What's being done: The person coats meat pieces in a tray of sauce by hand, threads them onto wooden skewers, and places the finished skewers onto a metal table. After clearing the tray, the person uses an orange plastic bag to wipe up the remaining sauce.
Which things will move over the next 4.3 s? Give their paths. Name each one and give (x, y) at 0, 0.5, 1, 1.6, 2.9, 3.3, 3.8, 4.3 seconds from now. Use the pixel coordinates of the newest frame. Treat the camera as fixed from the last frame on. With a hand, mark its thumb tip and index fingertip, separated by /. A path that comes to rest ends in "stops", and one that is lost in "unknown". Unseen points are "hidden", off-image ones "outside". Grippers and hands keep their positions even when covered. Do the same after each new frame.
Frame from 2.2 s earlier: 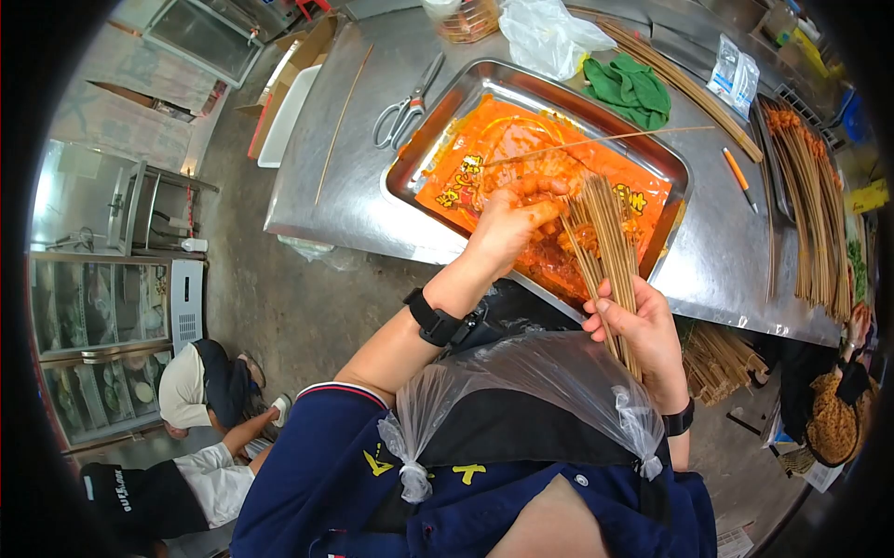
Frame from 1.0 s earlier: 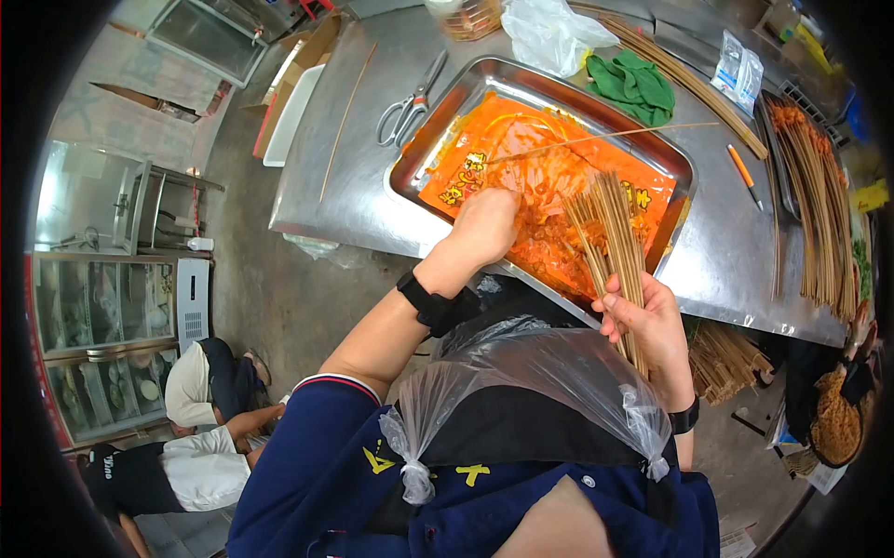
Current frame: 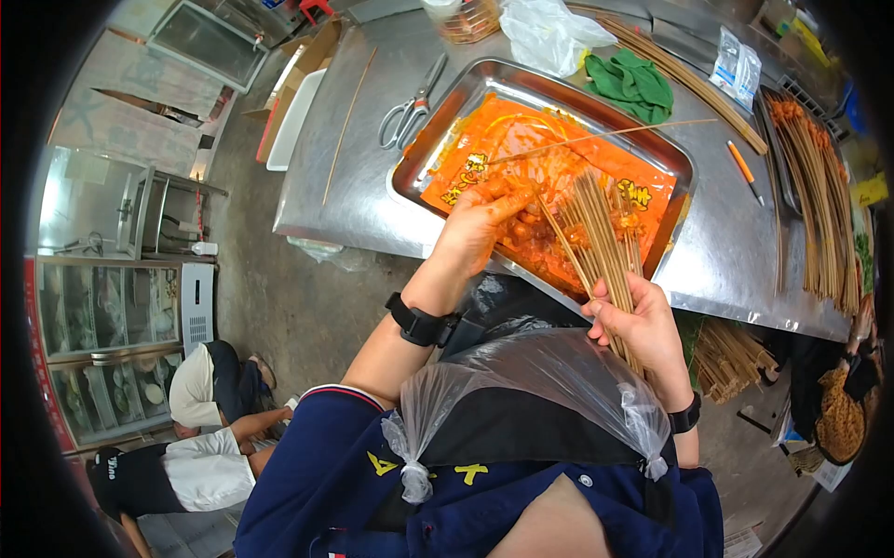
sauce-coated meat piece: (528, 197) (530, 194) (543, 200) (567, 219) hidden hidden hidden hidden
left hand: (524, 199)/(531, 189) (528, 190)/(534, 184) (536, 188)/(548, 186) (534, 201)/(545, 201) (582, 210)/(585, 210) (570, 204)/(575, 201) (569, 207)/(573, 208) (558, 195)/(567, 192)

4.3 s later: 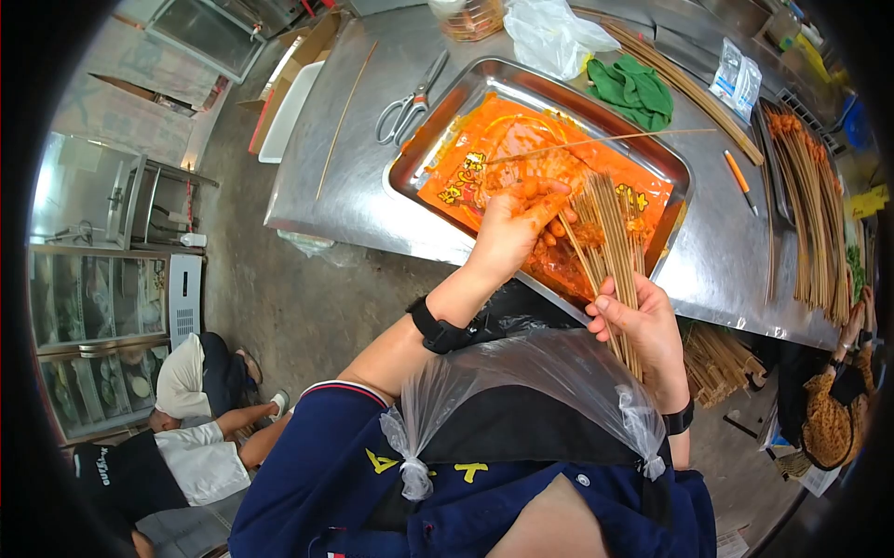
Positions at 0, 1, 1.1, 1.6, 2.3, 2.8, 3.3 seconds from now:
sauce-coated meat piece: hidden hidden (505, 210) (524, 216) (531, 190) (548, 216) (578, 235)
left hand: (559, 198)/(568, 195) (506, 236)/(508, 226) (508, 225)/(510, 214) (521, 225)/(518, 214) (528, 184)/(539, 179) (548, 210)/(555, 211) (552, 218)/(556, 215)

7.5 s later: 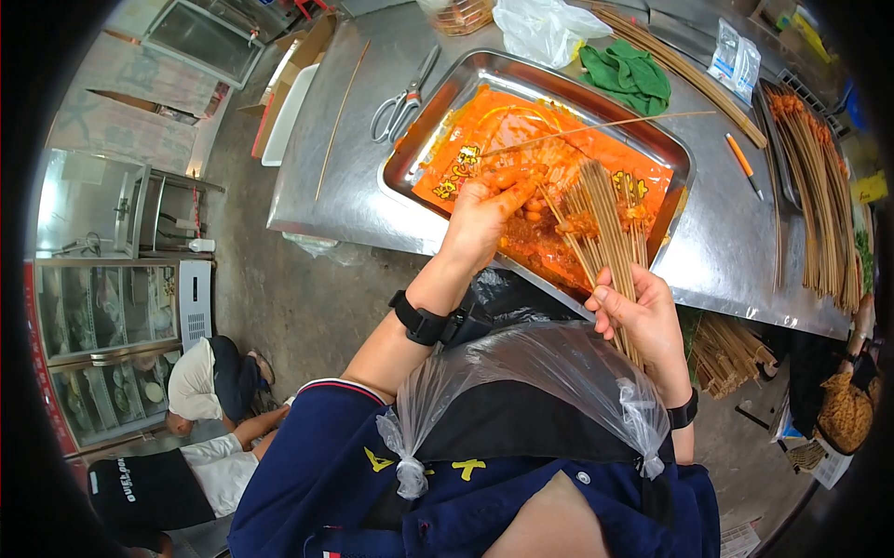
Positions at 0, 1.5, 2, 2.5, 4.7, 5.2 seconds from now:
sauce-coated meat piece: hidden (515, 167) (540, 174) (531, 175) (532, 179) (534, 186)
left hand: (532, 186)/(541, 172) (521, 176)/(527, 166) (530, 176)/(545, 166) (523, 170)/(535, 164) (524, 179)/(532, 180) (527, 185)/(537, 187)

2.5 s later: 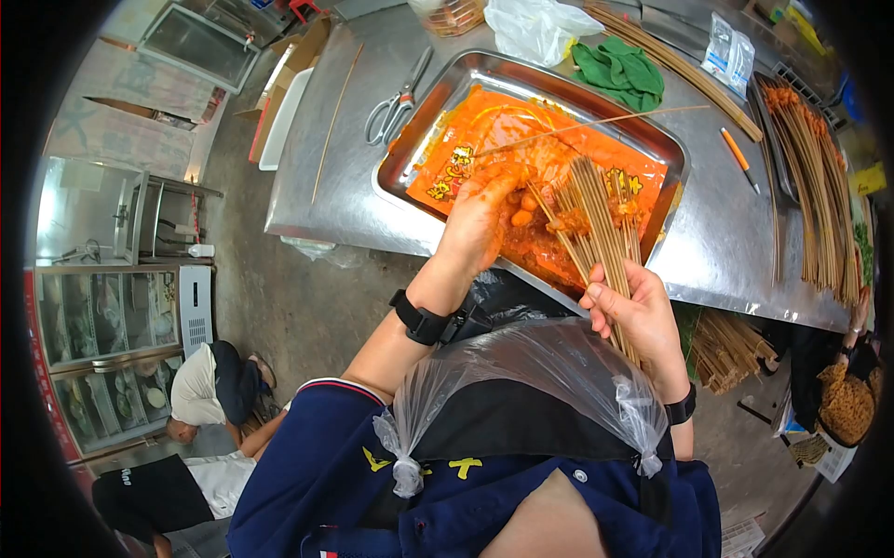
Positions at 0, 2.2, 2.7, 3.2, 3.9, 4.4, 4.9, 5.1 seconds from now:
sauce-coated meat piece: (522, 174) (524, 178) (525, 186) (529, 192) (557, 220) hidden hidden hidden
left hand: (514, 169)/(526, 163) (516, 178)/(524, 180) (518, 185)/(528, 186) (518, 191)/(533, 201) (513, 181)/(527, 191) (525, 191)/(542, 194) (535, 208)/(549, 211) (535, 213)/(548, 208)

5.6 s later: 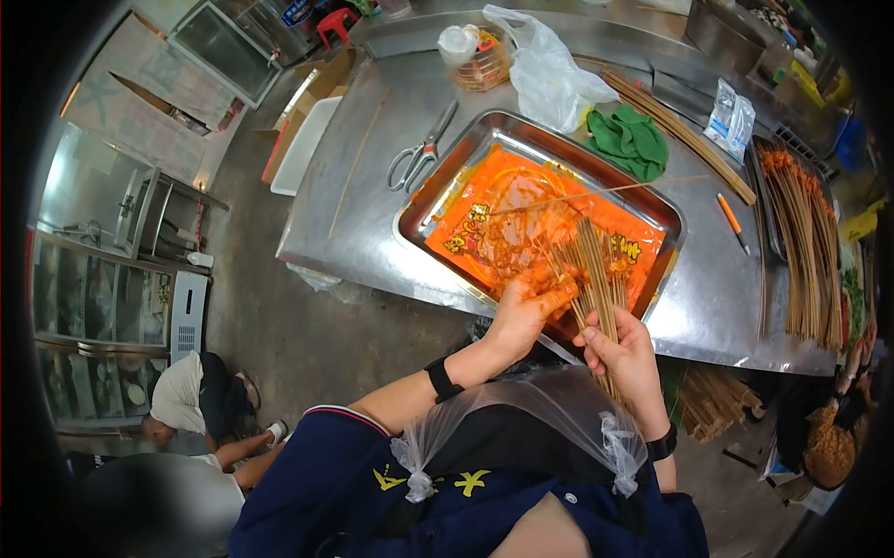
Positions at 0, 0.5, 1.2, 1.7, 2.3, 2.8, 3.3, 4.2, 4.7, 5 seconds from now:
sauce-coated meat piece: hidden hidden (516, 257) (524, 228) (529, 240) (544, 248) (574, 279) hidden hidden hidden
left hand: (571, 288)/(576, 270) (563, 283)/(568, 261) (514, 264)/(514, 253) (523, 230)/(534, 221) (529, 240)/(537, 227) (541, 242)/(546, 236) (553, 253)/(559, 248) (545, 252)/(556, 248) (551, 262)/(562, 257) (569, 276)/(582, 273)

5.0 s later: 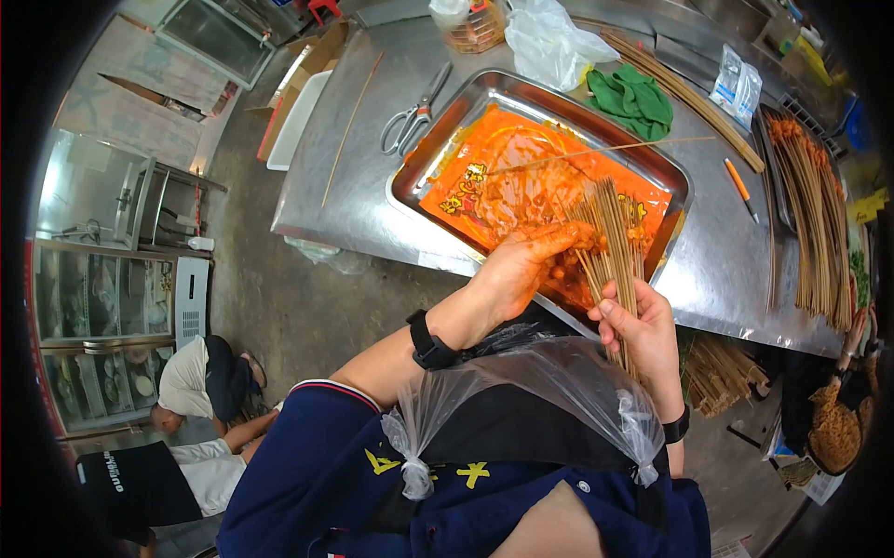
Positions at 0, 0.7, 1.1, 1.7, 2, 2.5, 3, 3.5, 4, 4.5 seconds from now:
bundle of wooden skewers: (616, 269) (616, 271) (617, 270) (614, 271) (611, 272) (619, 271) (637, 268) (640, 274) (642, 273) hidden
left hand: (570, 233)/(585, 231) (569, 234)/(582, 229) (552, 211)/(563, 204) (565, 223)/(575, 222) (545, 204)/(557, 208) (563, 230)/(569, 232) (485, 192)/(486, 184) (517, 232)/(515, 225) (539, 233)/(535, 229) (524, 214)/(527, 213)
right hand: (607, 300)/(605, 293) (606, 299)/(605, 292) (606, 300)/(605, 292) (603, 303)/(601, 294) (602, 304)/(600, 295) (611, 303)/(612, 295) (635, 290)/(621, 279) stops

